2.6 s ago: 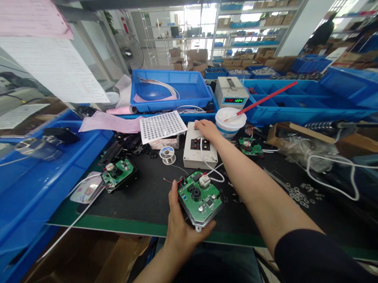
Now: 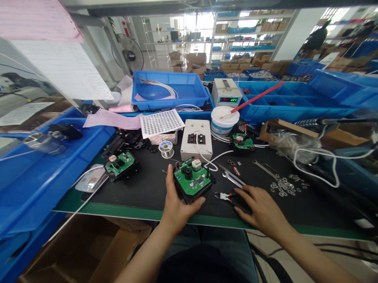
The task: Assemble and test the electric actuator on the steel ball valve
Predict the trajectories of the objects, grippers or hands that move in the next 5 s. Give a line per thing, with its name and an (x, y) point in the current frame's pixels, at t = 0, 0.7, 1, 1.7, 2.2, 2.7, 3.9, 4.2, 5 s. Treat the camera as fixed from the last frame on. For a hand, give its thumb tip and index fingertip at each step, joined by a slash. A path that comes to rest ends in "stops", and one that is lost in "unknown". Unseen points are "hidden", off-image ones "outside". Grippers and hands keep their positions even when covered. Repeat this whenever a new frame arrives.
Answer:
actuator with green circuit board on steel ball valve: (193, 179) (198, 183) (198, 183) (199, 184) (195, 182) (198, 188) (196, 184) stops
black and red cutting pliers: (231, 200) (250, 188) (260, 217) hidden (233, 197) (219, 183) stops
left hand: (201, 195)/(170, 165) (206, 202)/(172, 168) (206, 202)/(171, 168) (207, 203)/(171, 168) (203, 199)/(169, 168) (201, 207)/(170, 174) (203, 203)/(169, 171) (203, 202)/(169, 171) (203, 198)/(169, 170)
right hand: (239, 203)/(237, 189) (257, 186)/(244, 170) (262, 187)/(241, 166) (259, 180)/(238, 156) (237, 197)/(229, 187) (190, 121)/(192, 118) (195, 116)/(192, 124) (195, 116)/(192, 124) (210, 120)/(205, 119)

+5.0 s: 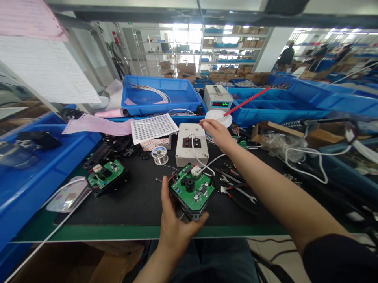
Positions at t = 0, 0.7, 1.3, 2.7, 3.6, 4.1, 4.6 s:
black and red cutting pliers: (234, 195) (247, 184) (274, 145) (228, 196) stops
left hand: (203, 206)/(164, 177) (203, 207)/(166, 172) (205, 209)/(166, 173) (202, 210)/(167, 174) (199, 214)/(167, 179) (198, 208)/(168, 176) (198, 208)/(166, 176)
right hand: (205, 122)/(199, 122) (259, 190)/(243, 179) (274, 177)/(239, 161) (213, 177)/(212, 185) (183, 124)/(185, 127) stops

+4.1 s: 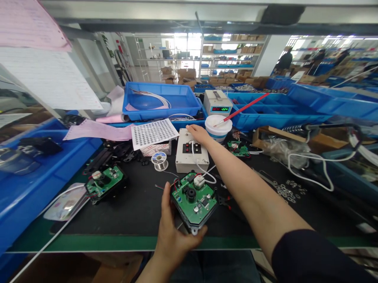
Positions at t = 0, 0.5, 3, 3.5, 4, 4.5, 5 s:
actuator with green circuit board on steel ball valve: (194, 200) (194, 201) (204, 189) (203, 190) (202, 192) stops
left hand: (199, 219)/(167, 184) (199, 218)/(166, 184) (199, 199)/(187, 173) (199, 199)/(186, 174) (197, 202)/(185, 176) stops
right hand: (185, 127)/(186, 129) (185, 130)/(186, 131) (218, 169)/(209, 160) (218, 170)/(210, 160) (218, 173)/(211, 160) (220, 176)/(211, 161) (219, 177)/(212, 162)

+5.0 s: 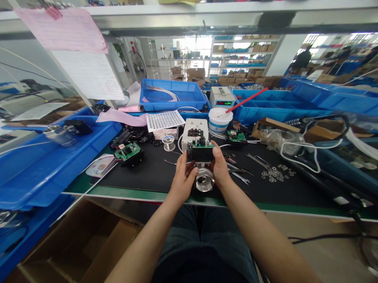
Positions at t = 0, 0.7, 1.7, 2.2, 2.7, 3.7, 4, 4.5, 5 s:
actuator with green circuit board on steel ball valve: (201, 162) (201, 161) (200, 156) (199, 156) (200, 156) (196, 159) (196, 156) (199, 157) (202, 159)
left hand: (196, 167)/(188, 150) (195, 165)/(183, 147) (201, 150)/(197, 139) (200, 150)/(196, 139) (202, 151)/(198, 140) (194, 153)/(183, 140) (195, 152)/(185, 139) (200, 154)/(187, 138) (203, 157)/(189, 139)
right hand: (214, 148)/(211, 141) (213, 147)/(210, 141) (209, 146)/(201, 138) (208, 146)/(199, 139) (210, 147)/(200, 139) (191, 116)/(193, 119) (189, 120)/(191, 119) (211, 126)/(207, 126) (212, 156)/(213, 139)

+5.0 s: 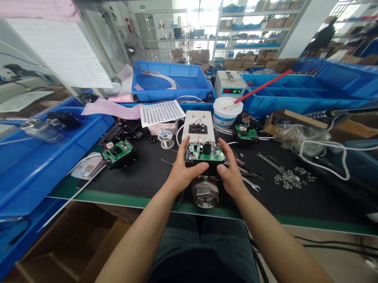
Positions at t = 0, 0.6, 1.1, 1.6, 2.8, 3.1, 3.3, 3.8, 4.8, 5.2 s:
actuator with green circuit board on steel ball valve: (206, 165) (207, 163) (205, 162) (205, 162) (196, 166) (197, 171) (192, 177) (186, 181) (180, 183) (182, 183)
left hand: (207, 164)/(189, 137) (208, 160)/(191, 137) (207, 155)/(191, 136) (205, 155)/(191, 137) (192, 194)/(176, 147) (182, 180)/(176, 160) (203, 206)/(164, 159) (185, 212)/(169, 155) (175, 217)/(162, 155) (175, 217)/(162, 156)
right hand: (218, 164)/(219, 140) (222, 165)/(219, 140) (220, 163)/(217, 138) (220, 164)/(218, 139) (211, 184)/(205, 144) (204, 190)/(218, 160) (200, 196)/(218, 171) (212, 121)/(211, 117) (192, 111)/(192, 117) (192, 115)/(192, 115)

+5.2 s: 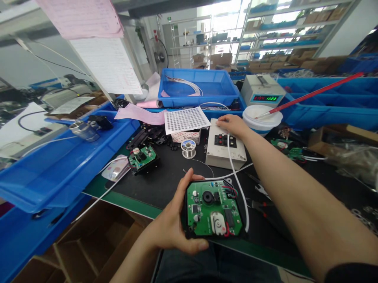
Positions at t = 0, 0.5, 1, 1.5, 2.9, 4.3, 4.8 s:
thin metal hex key: hidden hidden hidden hidden (236, 253) (278, 204) (269, 190)
left hand: (206, 253)/(190, 171) (212, 258)/(193, 174) (218, 248)/(196, 179) (218, 227)/(199, 175) (212, 249)/(212, 247) (221, 252)/(192, 189) (223, 258)/(193, 181)
right hand: (217, 123)/(218, 123) (217, 125)/(218, 125) (220, 118)/(219, 118) (266, 194)/(264, 193) (261, 271)/(255, 256) (294, 204)/(289, 204) (276, 196)/(275, 198)

